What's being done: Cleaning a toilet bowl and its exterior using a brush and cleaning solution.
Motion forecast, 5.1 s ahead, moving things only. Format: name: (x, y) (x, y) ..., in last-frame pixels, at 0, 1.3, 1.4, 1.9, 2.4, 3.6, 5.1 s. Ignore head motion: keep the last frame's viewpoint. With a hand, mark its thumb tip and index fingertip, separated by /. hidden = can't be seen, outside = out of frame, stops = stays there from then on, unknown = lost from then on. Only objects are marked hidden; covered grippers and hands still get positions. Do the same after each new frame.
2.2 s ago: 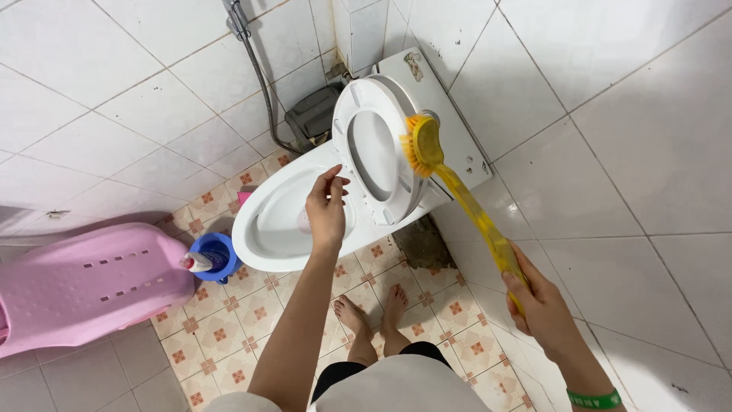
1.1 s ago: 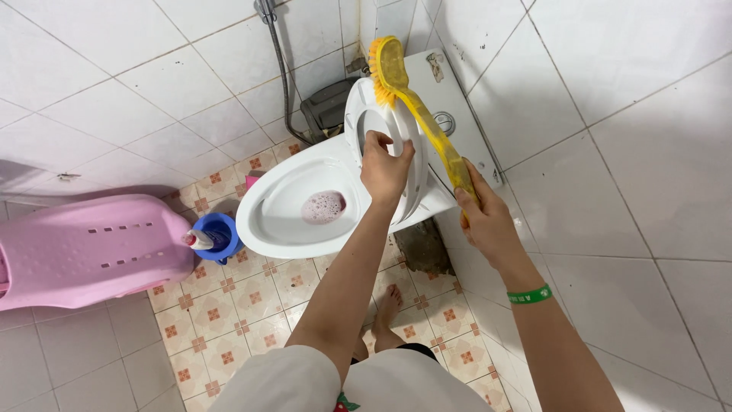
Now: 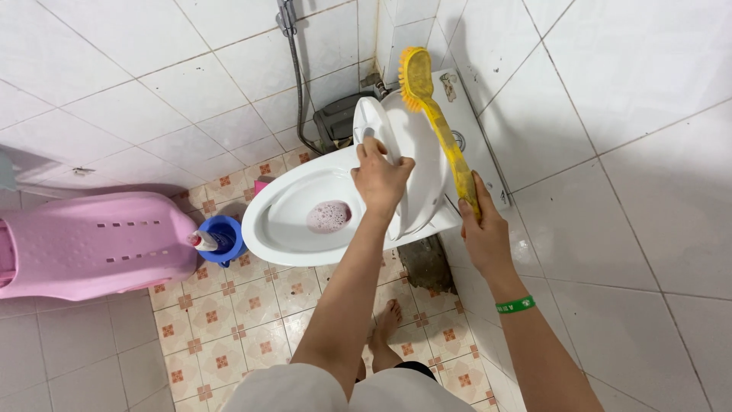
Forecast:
yellow toilet brush: (443, 132) (293, 197) (268, 210) (254, 222) (257, 217) (315, 184) (360, 212)
white toilet seat: (379, 164) (304, 217) stops
left hand: (403, 162)/(382, 153) (231, 252)/(213, 263) (235, 259)/(215, 265) (251, 230)/(250, 225) (254, 225)/(258, 220) (272, 202)/(280, 205) (377, 234)/(358, 218)
right hand: (460, 203)/(471, 174) (304, 228)/(311, 211) (284, 238)/(289, 220) (283, 245)/(281, 224) (279, 243)/(276, 221) (323, 215)/(329, 196) (372, 256)/(378, 259)

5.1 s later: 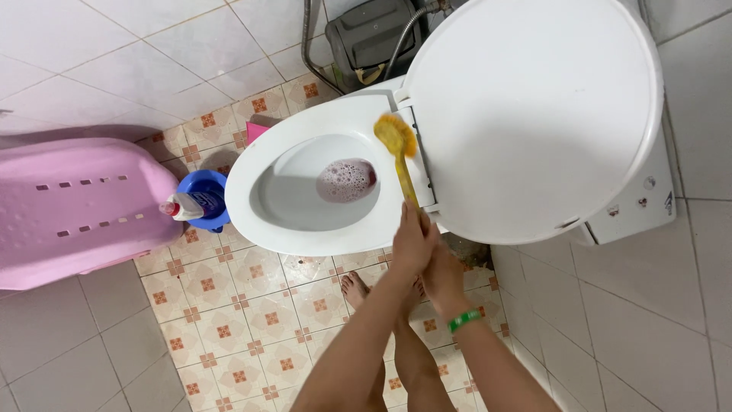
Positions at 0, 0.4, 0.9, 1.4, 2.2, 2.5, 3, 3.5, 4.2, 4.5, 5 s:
yellow toilet brush: (407, 189) (412, 226) (404, 228) (400, 240) (343, 262) (265, 247) (243, 227) (241, 219) (254, 190) (304, 164) (388, 153)
left hand: (434, 225)/(404, 198) (445, 270)/(413, 243) (439, 260)/(409, 240) (434, 276)/(403, 258) (379, 303)/(345, 276) (305, 276)/(272, 254) (282, 246)/(249, 231) (279, 234)/(249, 221) (285, 205)/(255, 195) (328, 184)/(308, 166) (416, 181)/(394, 152)
right hand: (422, 254)/(430, 257) (433, 295)/(440, 288) (438, 288)/(438, 270) (439, 310)/(445, 298) (367, 336)/(369, 324) (305, 306)/(305, 297) (289, 271)/(296, 275) (297, 262)/(297, 255) (295, 232)/(295, 225) (321, 217)/(326, 215) (406, 216)/(413, 201)

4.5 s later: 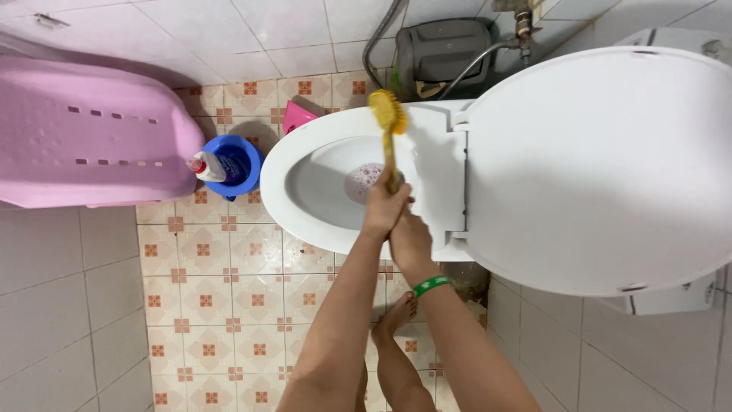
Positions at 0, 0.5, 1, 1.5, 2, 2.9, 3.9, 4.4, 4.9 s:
yellow toilet brush: (390, 158) (488, 177) outside outside outside outside (703, 235) (575, 228) (544, 242)
left hand: (408, 186)/(390, 160) (510, 216)/(493, 177) outside outside outside outside (693, 324)/(701, 254) (564, 267)/(553, 223) (545, 264)/(539, 260)
right hand: (392, 217)/(394, 216) (484, 247)/(493, 233) (658, 370)/(673, 361) outside outside outside (597, 358)/(669, 334) (564, 316)/(588, 285) (555, 373)/(580, 335)

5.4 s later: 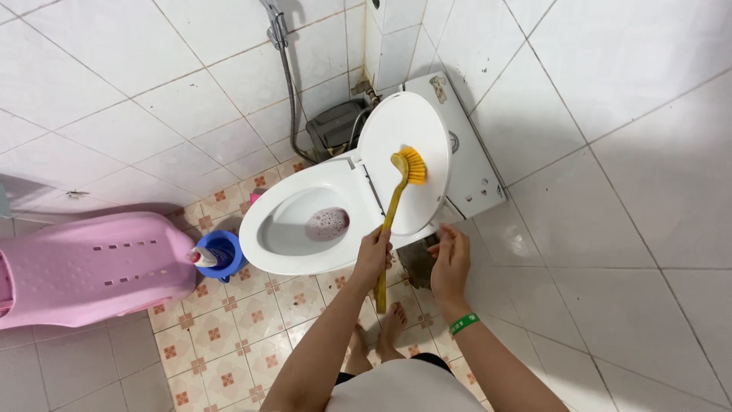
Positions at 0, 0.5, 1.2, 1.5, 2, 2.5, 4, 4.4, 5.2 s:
yellow toilet brush: (389, 220) (390, 242) (387, 265) (365, 230) (355, 231) (348, 220) (251, 230) (210, 238) (376, 217)
white toilet lid: (404, 164) (404, 164) (404, 164) (404, 164) (404, 164) (404, 164) (318, 189) (302, 208) (301, 205)
left hand: (388, 230)/(392, 227) (390, 253)/(387, 247) (388, 276)/(383, 269) (368, 237)/(362, 236) (358, 242)/(347, 235) (352, 229)/(340, 223) (257, 235)/(260, 236) (214, 251)/(205, 242) (378, 241)/(372, 226)
right hand: (445, 235)/(436, 228) (466, 245)/(455, 246) (423, 242)/(415, 245) (406, 233)/(399, 236) (395, 230)/(387, 233) (439, 208)/(428, 210) (316, 243)/(310, 224) (266, 265)/(260, 265) (378, 247)/(385, 232)

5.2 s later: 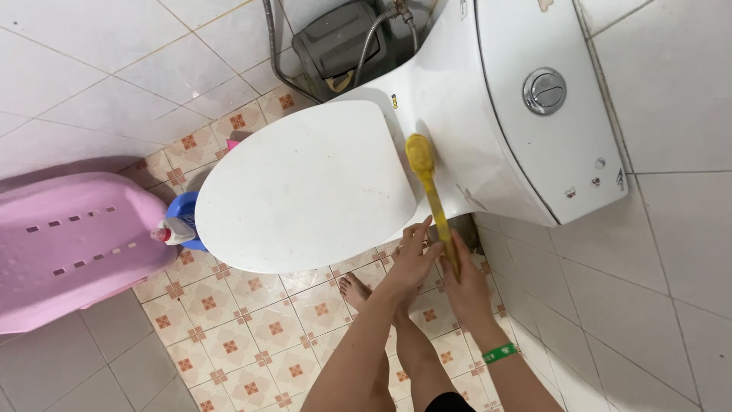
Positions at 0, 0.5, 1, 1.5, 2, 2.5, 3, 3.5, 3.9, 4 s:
yellow toilet brush: (436, 206) (450, 202) (442, 188) (428, 148) (423, 140) (435, 146) (427, 184) (432, 187) (439, 198) (433, 180)
left hand: (437, 241)/(424, 214) (397, 221)/(398, 212) (398, 220)/(400, 212) (382, 221)/(386, 214) (374, 221)/(378, 215) (391, 212)/(395, 205) (385, 186)/(399, 182) (395, 220)/(408, 220) (401, 233)/(408, 231) (400, 235)/(407, 232)
right hand: (441, 258)/(450, 228) (467, 246)/(471, 221) (459, 226)/(463, 205) (442, 182)/(446, 163) (436, 174)/(440, 154) (449, 190)/(454, 167) (436, 240)/(445, 209) (436, 233)/(441, 232) (440, 223)/(440, 239) (437, 212)/(438, 229)

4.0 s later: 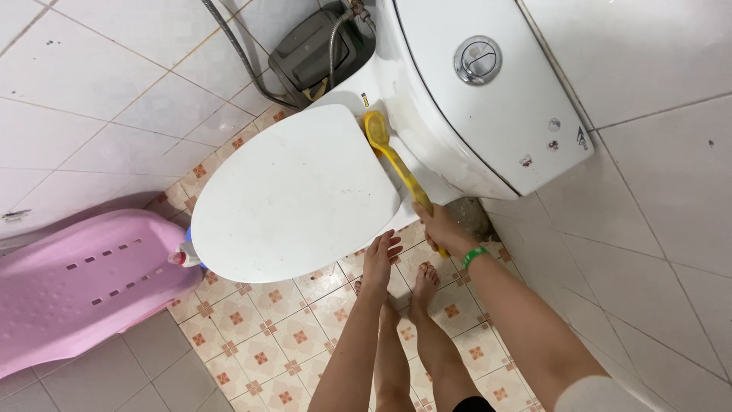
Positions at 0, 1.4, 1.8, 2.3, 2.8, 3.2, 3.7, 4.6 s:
yellow toilet brush: (406, 176) (419, 275) (403, 298) (397, 255) (383, 247) (357, 224) (324, 201) (269, 194)
left hand: (386, 235)/(395, 231) (420, 311)/(419, 304) (401, 341)/(393, 311) (403, 288)/(389, 267) (395, 284)/(382, 268) (373, 260)/(359, 244) (344, 232)/(330, 221) (284, 211)/(275, 207)
right hand: (415, 207)/(420, 224) (414, 312)/(419, 295) (389, 342)/(391, 329) (388, 308)/(404, 301) (385, 303)/(395, 297) (369, 285)/(379, 277) (344, 260)/(356, 250) (302, 232)/(306, 221)

